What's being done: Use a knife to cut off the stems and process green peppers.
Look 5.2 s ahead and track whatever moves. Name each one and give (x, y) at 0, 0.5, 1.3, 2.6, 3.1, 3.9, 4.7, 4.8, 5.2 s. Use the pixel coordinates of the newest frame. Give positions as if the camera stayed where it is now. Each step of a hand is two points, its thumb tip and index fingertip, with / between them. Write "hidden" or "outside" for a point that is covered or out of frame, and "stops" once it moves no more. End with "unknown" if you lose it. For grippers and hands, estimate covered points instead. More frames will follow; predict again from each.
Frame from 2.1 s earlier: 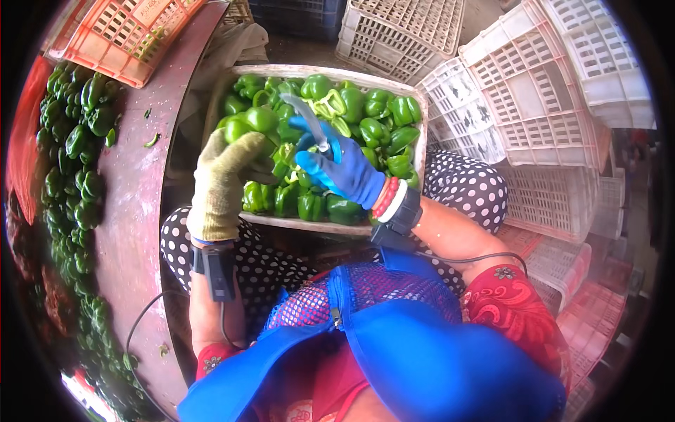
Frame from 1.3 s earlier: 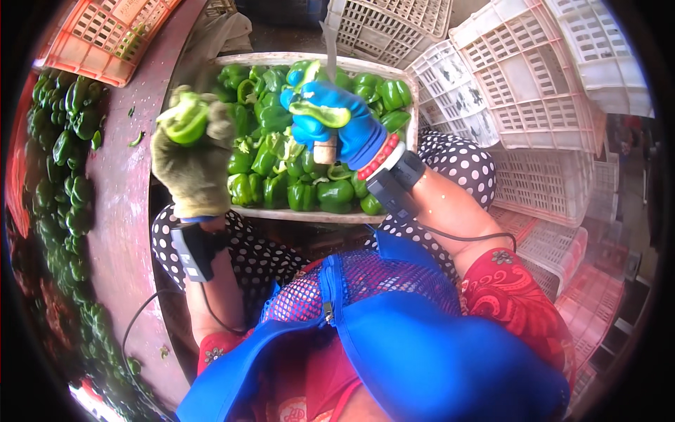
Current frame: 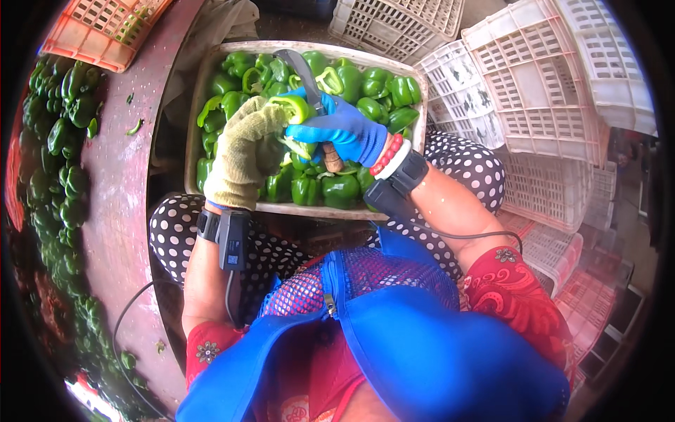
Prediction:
curved knife with wooden handle: (315, 103) (313, 102) (308, 99) (256, 110) (331, 104) (286, 143) (312, 150) (322, 125) (307, 117)
green bell pepper: hidden hidden hidden (72, 209) (84, 199) (254, 125) (214, 121) (209, 116) (273, 142)
left hand: (273, 107)/(282, 110) (290, 111)/(280, 103) (265, 105)/(276, 101) (77, 209)/(61, 214) (85, 200)/(82, 196) (266, 147)/(256, 117) (204, 136)/(228, 108) (205, 132)/(218, 107) (271, 160)/(252, 107)
right hand: (290, 131)/(276, 115) (291, 139)/(271, 105) (283, 118)/(276, 123) (258, 125)/(254, 95) (322, 80)/(304, 81) (294, 159)/(299, 99) (304, 148)/(295, 109) (303, 144)/(301, 101) (284, 171)/(263, 122)

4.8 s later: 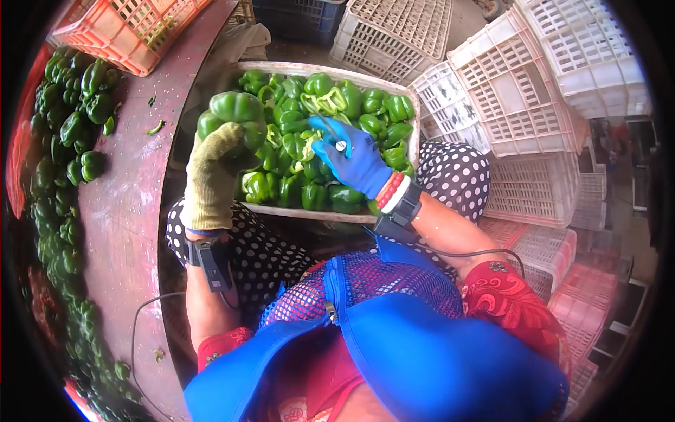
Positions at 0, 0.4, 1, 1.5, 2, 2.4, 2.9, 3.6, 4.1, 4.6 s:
curved knife with wooden handle: (330, 133) (320, 123) (337, 92) (245, 91) (274, 120) (322, 103) (331, 100) (321, 114) (329, 102) (316, 116)
green bell pepper: (234, 119) (290, 145) (177, 124) (166, 133) (233, 111) (300, 127) (296, 113) (292, 126) (302, 119) (290, 128)
green pepper half: hidden hidden (314, 111) (244, 94) stops
left hand: (233, 130)/(241, 112) (290, 157)/(272, 114) (144, 139)/(169, 104) (136, 146)/(148, 124) (199, 118)/(207, 90) (298, 146)/(288, 108) (295, 137)/(287, 113) (294, 144)/(281, 143) (286, 119)/(297, 128) (282, 113)/(283, 117)
right hand: (314, 150)/(312, 112) (301, 167)/(281, 128) (334, 91)/(295, 92) (235, 109)/(239, 90) (258, 91)/(240, 119) (306, 131)/(296, 100) (317, 99)/(298, 90) (295, 140)/(282, 110) (315, 113)/(288, 103) (289, 127)/(277, 109)

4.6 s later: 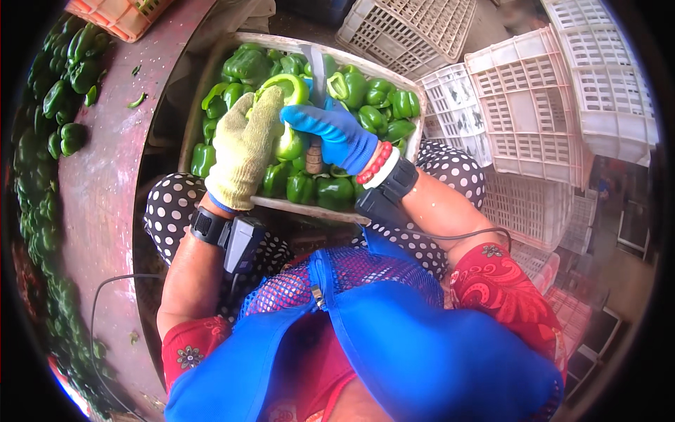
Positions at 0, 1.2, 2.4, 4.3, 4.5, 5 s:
curved knife with wooden handle: (317, 105) (286, 65) (305, 84) (305, 100) (307, 98) (299, 103)
pale pepper seed core: hidden (177, 101) (282, 87) (280, 105) (268, 99) (262, 94)
left hand: (279, 98)/(279, 101) (147, 88)/(173, 91) (277, 104)/(269, 109) (275, 105)/(271, 92) (240, 85)/(261, 86) (258, 97)/(260, 84)
right hand: (285, 115)/(274, 91) (269, 73)/(288, 53) (276, 100)/(283, 76) (281, 92)/(282, 108) (287, 78)/(287, 98) (263, 106)/(272, 94)

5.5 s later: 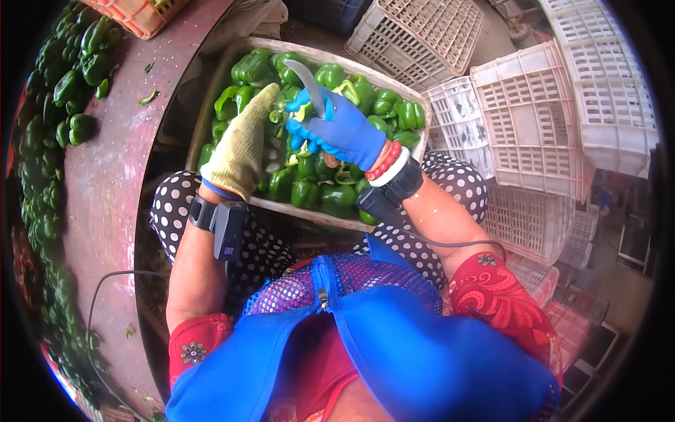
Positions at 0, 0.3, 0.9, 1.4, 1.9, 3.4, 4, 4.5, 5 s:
curved knife with wooden handle: (319, 110) (318, 104) (311, 105) (320, 116) (302, 102) (368, 124) (356, 108) (371, 100) (462, 91)
green pepper half: (253, 68) (253, 68) (253, 68) (253, 68) (253, 68) (252, 61) (254, 67) (254, 56) (345, 75)
pale pepper seed core: (277, 112) (267, 105) (279, 108) (279, 116) (129, 163) hidden hidden hidden hidden
left hand: (272, 89)/(283, 111) (249, 87)/(275, 94) (269, 97)/(279, 100) (269, 102)/(285, 120) (99, 161)/(129, 154) (251, 66)/(228, 45) (242, 57)/(231, 44) (258, 73)/(242, 50) (322, 54)/(332, 63)
right hand: (291, 122)/(289, 110) (292, 108)/(293, 99) (291, 128)/(300, 96) (292, 124)/(290, 116) (281, 83)/(285, 76) (355, 115)/(341, 118) (342, 98)/(335, 104) (362, 92)/(351, 97) (464, 62)/(450, 67)

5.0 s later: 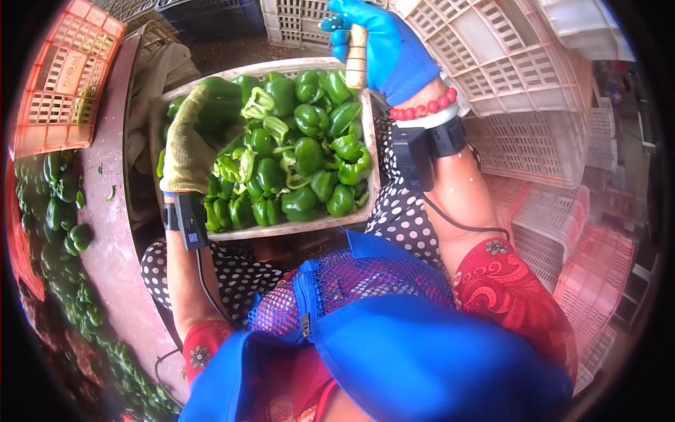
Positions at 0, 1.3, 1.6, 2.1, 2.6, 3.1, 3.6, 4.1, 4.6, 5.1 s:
curved knife with wooden handle: (358, 37) (260, 173) (257, 175) (259, 165) (258, 149) (258, 148) (279, 78) (242, 118) (206, 155) (225, 149)
green bell pepper: (81, 237) (81, 237) (81, 237) (81, 237) (81, 237) (81, 237) (74, 239) (83, 212) (166, 165) (199, 144)
left hand: (200, 90)/(220, 86) (275, 209)/(253, 197) (278, 205)/(266, 201) (279, 203)/(268, 197) (197, 147)/(159, 151) (219, 144)/(178, 144) (68, 232)/(76, 236) (85, 210)/(75, 215) (152, 174)/(162, 154) (203, 157)/(188, 144)
right hand: (337, 4)/(330, 18) (265, 197)/(266, 175) (272, 196)/(258, 164) (273, 191)/(261, 160) (246, 170)/(246, 139) (252, 167)/(250, 144) (265, 67)/(252, 76) (238, 113)/(233, 125) (209, 173)/(197, 134) (238, 169)/(228, 117)

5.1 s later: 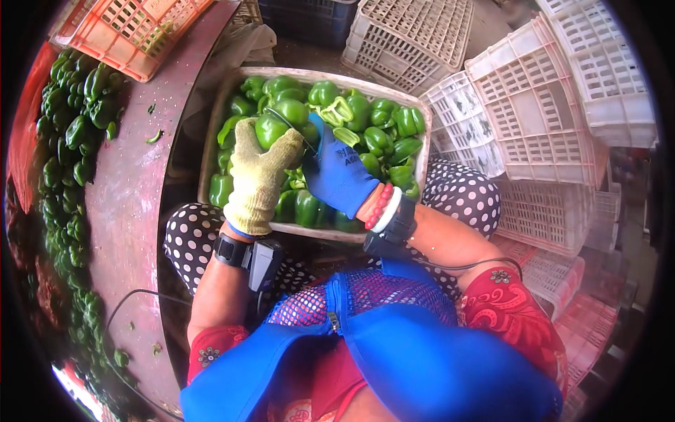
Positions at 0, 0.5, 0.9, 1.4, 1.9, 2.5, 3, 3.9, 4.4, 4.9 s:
curved knife with wooden handle: (302, 139) (318, 126) (318, 119) (306, 106) (279, 75) (247, 87) (312, 102) (316, 113) (328, 105) (324, 118)
green bell pepper: (283, 124) (285, 136) (286, 139) (266, 139) (172, 134) (186, 126) (272, 100) (288, 126) (299, 120) (301, 129)
left hand: (293, 136)/(275, 120) (290, 146)/(273, 126) (280, 147)/(278, 117) (222, 128)/(258, 112) (148, 129)/(169, 116) (153, 125)/(174, 114) (266, 117)/(246, 78) (288, 122)/(282, 116) (278, 112)/(290, 109) (292, 113)/(298, 123)
right hand: (307, 163)/(316, 112) (292, 148)/(285, 110) (295, 141)/(282, 118) (303, 112)/(273, 114) (260, 85)/(261, 71) (238, 104)/(253, 84) (292, 92)/(281, 103) (284, 121)/(285, 121) (296, 115)/(293, 111) (296, 126)/(291, 126)

